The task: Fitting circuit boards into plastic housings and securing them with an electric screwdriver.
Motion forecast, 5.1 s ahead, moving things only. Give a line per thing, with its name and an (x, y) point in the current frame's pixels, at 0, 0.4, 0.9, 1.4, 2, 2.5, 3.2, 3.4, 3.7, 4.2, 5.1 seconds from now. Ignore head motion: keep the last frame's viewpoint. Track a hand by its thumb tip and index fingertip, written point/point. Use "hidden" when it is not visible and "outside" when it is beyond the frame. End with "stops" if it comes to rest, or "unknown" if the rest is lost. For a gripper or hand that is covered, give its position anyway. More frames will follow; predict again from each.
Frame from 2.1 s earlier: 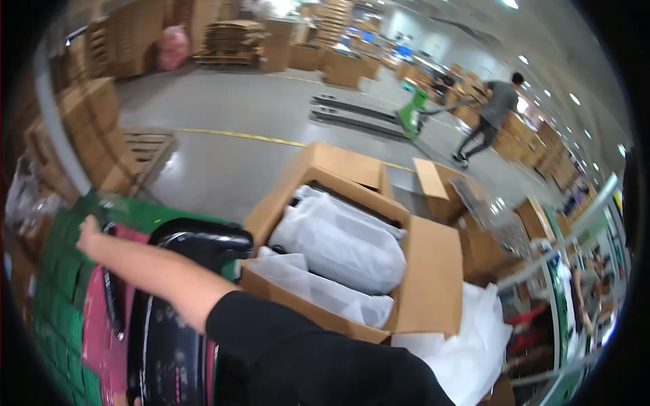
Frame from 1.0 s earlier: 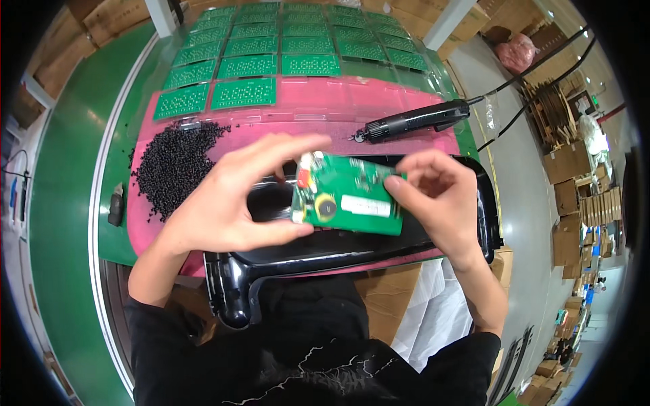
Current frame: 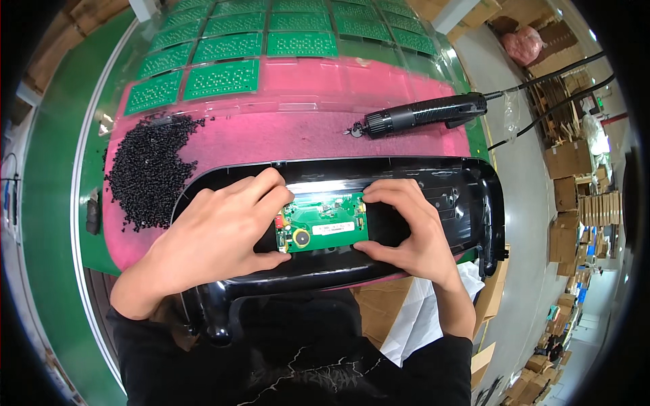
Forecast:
glossy black plastic housing: (340, 223) (336, 222) (335, 221) (330, 226) (338, 216) (325, 213) stops
black electric screwdriver: (422, 114) (422, 114) (422, 114) (426, 114) (439, 77) (441, 202) (441, 201) (443, 197) (463, 213) (453, 232) (477, 178)
left hand: (276, 253)/(286, 201) (278, 255)/(284, 201) (278, 256)/(289, 199) (270, 207)/(250, 166) (253, 166)/(255, 142) (293, 253)/(311, 250) (293, 233)/(290, 217) (264, 186)/(269, 185) (290, 209)/(295, 199) (293, 219)/(296, 206) (285, 230)/(287, 220)
right hand: (367, 245)/(372, 200) (369, 243)/(372, 200) (370, 241)/(373, 198) (465, 137)/(478, 105) (470, 42)/(435, 22) (565, 174)/(518, 154) (564, 213)/(503, 172) (560, 211)/(499, 172) (578, 255)/(542, 195) (553, 305)/(523, 228) (542, 183)/(458, 136)

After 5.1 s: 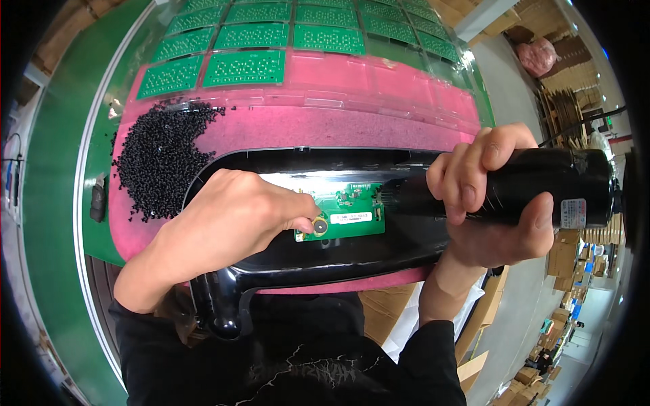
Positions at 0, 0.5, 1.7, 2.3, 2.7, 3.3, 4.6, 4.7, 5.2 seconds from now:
black electric screwdriver: (493, 189) (482, 171) (465, 260) (426, 224) (377, 182) (409, 211) (396, 278) (394, 279) (338, 291)
left hand: (303, 228)/(306, 218) (304, 227)/(312, 214) (313, 233)/(309, 217) (292, 189)/(290, 178) (288, 196)/(281, 186) (296, 204)/(291, 191) (314, 193)/(302, 184) (313, 197)/(302, 187) (314, 195)/(308, 185)
right hand: (564, 206)/(490, 151) (523, 179)/(459, 142) (544, 339)/(533, 265) (510, 285)/(452, 190) (374, 203)/(356, 132) (487, 257)/(417, 163) (459, 377)/(434, 253) (458, 384)/(435, 250) (347, 393)/(341, 254)

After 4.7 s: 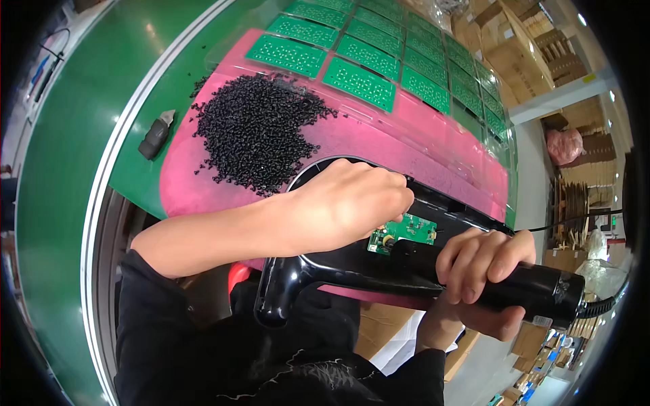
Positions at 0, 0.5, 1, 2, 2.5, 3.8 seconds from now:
black electric screwdriver: (485, 278) (481, 271) (496, 277) (521, 273) (515, 283) (508, 195)
left hand: (398, 217)/(392, 206) (395, 216)/(392, 206) (381, 229)/(382, 217) (388, 198)/(426, 162) (391, 210)/(427, 195) (369, 184)/(378, 166)
right hand: (516, 340)/(509, 264) (489, 329)/(471, 256) (532, 340)/(525, 269) (544, 302)/(531, 254) (535, 321)/(531, 270) (540, 213)/(534, 203)

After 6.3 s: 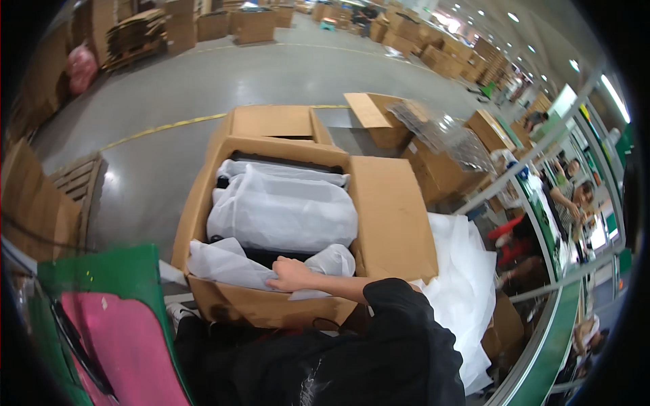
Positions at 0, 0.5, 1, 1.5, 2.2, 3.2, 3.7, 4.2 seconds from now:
white foam wrapping sheet: (266, 270) (281, 264) (283, 239) (226, 326) stops
glossy black plastic housing: hidden hidden (278, 274) (278, 274) (276, 259) outside outside outside
left hand: outside (268, 307)/(250, 276) (216, 260)/(208, 250) (254, 264)/(243, 250) (294, 289)/(261, 263) unknown
right hand: (272, 283)/(284, 274) (288, 287)/(300, 267) (299, 263)/(306, 244) (308, 204)/(308, 202) (307, 269)/(324, 261) outside unknown

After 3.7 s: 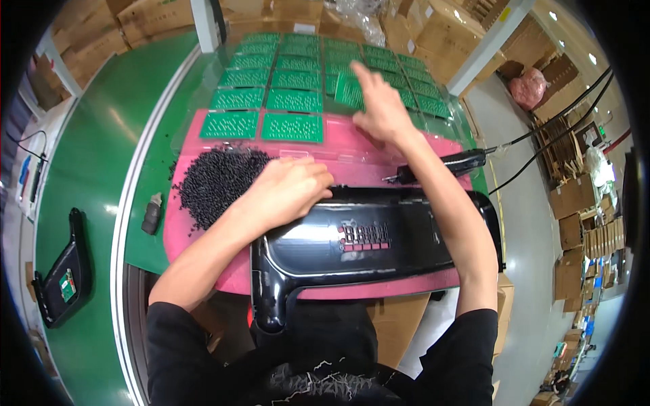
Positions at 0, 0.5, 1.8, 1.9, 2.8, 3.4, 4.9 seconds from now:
black electric screwdriver: (443, 166) (443, 166) (443, 166) (443, 166) (447, 169) (454, 150) (469, 213)
green circuit board: (351, 91) (375, 184) (358, 233) stops
left hand: (326, 194)/(323, 182) (336, 214)/(343, 154) (324, 257)/(332, 216) (324, 257)/(332, 216) (257, 168)/(251, 154) (270, 155)/(271, 148) (332, 230)/(337, 217)
right hand: (360, 114)/(358, 66) (394, 203)/(417, 154) (394, 254)/(391, 215) (393, 254)/(391, 215) (478, 171)/(488, 151) (476, 126)/(456, 119) (494, 211)/(476, 189)

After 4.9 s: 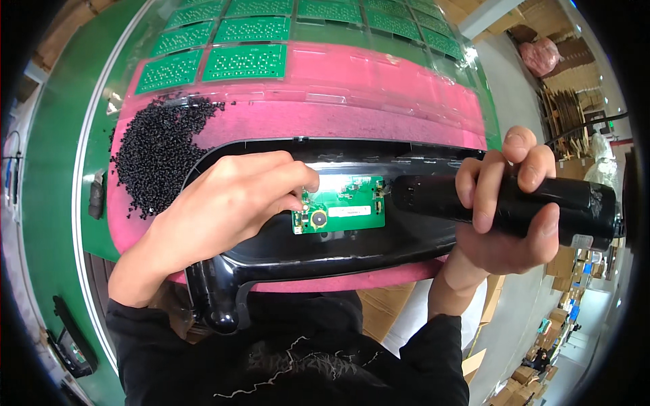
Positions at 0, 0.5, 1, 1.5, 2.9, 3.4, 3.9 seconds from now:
black electric screwdriver: (503, 203) (483, 192) (476, 182) (422, 231) (334, 173) (405, 213) (446, 230)
left hand: (297, 204)/(303, 186) (272, 210)/(305, 199) (272, 205)/(304, 195) (295, 186)/(304, 167) (271, 196)/(273, 182) (280, 201)/(299, 173) (306, 202)/(318, 181)
right hand: (551, 225)/(526, 175) (527, 196)/(496, 156) (509, 184)/(477, 147) (602, 321)/(594, 245) (315, 178)/(331, 132) (557, 239)/(503, 180) (590, 274)/(560, 224)

